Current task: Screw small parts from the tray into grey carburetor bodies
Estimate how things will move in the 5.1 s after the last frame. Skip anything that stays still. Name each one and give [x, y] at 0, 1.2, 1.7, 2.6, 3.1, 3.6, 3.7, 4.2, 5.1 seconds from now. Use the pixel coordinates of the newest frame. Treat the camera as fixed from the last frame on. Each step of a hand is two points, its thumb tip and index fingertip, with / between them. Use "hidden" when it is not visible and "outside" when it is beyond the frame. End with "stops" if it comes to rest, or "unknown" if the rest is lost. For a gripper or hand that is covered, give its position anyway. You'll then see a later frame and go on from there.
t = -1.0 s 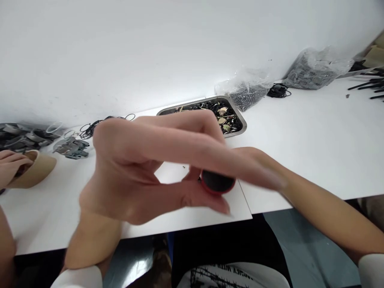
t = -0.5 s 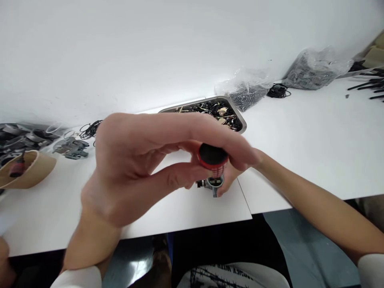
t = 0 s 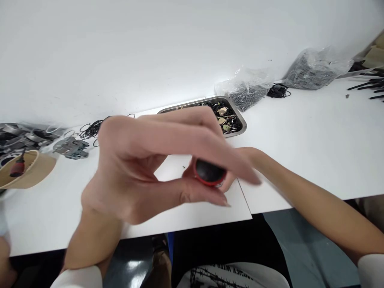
red-handled screwdriver: [210, 172] hidden hidden [180, 160] [173, 152] stops
grey carburetor body: hidden [212, 177] [325, 117] [357, 100] stops
grey carburetor body: [71, 147] [71, 147] [71, 147] [71, 147] [95, 160] [92, 153] [100, 151] [200, 156] [199, 171]

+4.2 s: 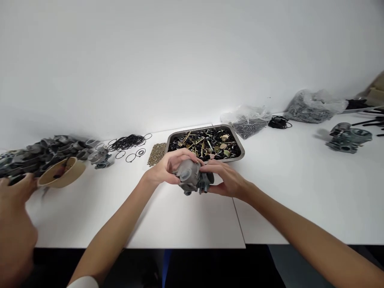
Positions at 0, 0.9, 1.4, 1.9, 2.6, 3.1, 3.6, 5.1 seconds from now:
grey carburetor body: [193, 177] [199, 189] stops
left hand: [182, 184]/[196, 160] [176, 152]/[176, 152] [177, 152]/[178, 154] [179, 152]/[179, 154] [176, 150]/[176, 151] stops
right hand: [201, 188]/[199, 171] [197, 194]/[201, 182] [211, 147]/[215, 148] [214, 148]/[211, 145] [218, 131]/[216, 131] [205, 138]/[203, 139] [203, 143]/[200, 140] [208, 140]/[203, 138]

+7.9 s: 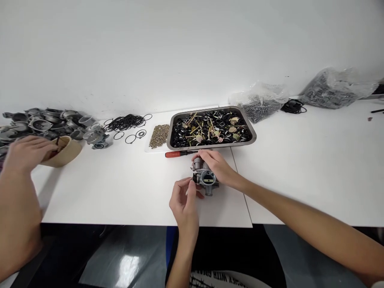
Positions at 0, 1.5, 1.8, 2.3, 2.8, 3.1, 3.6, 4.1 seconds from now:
red-handled screwdriver: [182, 153] [156, 175] [151, 170] [134, 166] [139, 166] [140, 166] [182, 118] [179, 121]
left hand: [193, 180]/[194, 182] [150, 172]/[146, 171] [148, 167]/[143, 167] [126, 163]/[121, 160] [133, 161]/[128, 160] [134, 163]/[130, 161] [196, 126]/[195, 124] [197, 128]/[189, 129]
right hand: [198, 150]/[193, 162] [194, 156]/[193, 164] [195, 154]/[192, 160] [191, 166]/[187, 160] [191, 165]/[191, 163] [191, 166]/[192, 164] [197, 164]/[198, 161] [211, 196]/[187, 168]

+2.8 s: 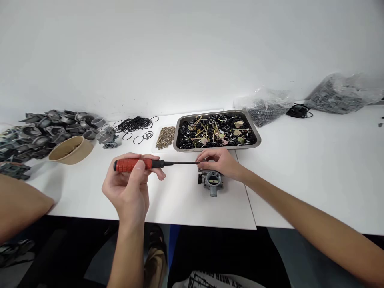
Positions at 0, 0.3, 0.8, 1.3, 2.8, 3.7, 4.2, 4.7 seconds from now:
red-handled screwdriver: [151, 164] [152, 164] [192, 121] [190, 124] [212, 140] [211, 145] [206, 149] [211, 149]
grey carburetor body: [211, 178] [211, 178] [211, 177] [212, 176] [212, 180] [211, 178] [209, 185] [209, 186]
left hand: [146, 159]/[141, 159] [147, 161]/[142, 159] [205, 129]/[204, 127] [206, 131]/[199, 131] [233, 141]/[231, 134] [292, 169]/[280, 137] unknown
right hand: [196, 165]/[197, 164] [197, 167]/[198, 165] [203, 165]/[204, 162] [216, 196]/[193, 168] [212, 196]/[198, 179] [212, 195]/[197, 179] stops

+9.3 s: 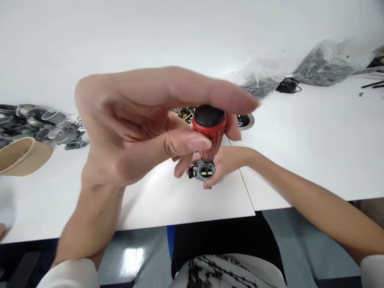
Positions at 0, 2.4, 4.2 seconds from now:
red-handled screwdriver: [209, 133] [102, 88] [180, 147]
grey carburetor body: [203, 170] [301, 139] outside
grey carburetor body: [67, 135] hidden [98, 136]
right hand: [205, 187]/[186, 173] [310, 140]/[302, 133] [241, 115]/[232, 116]

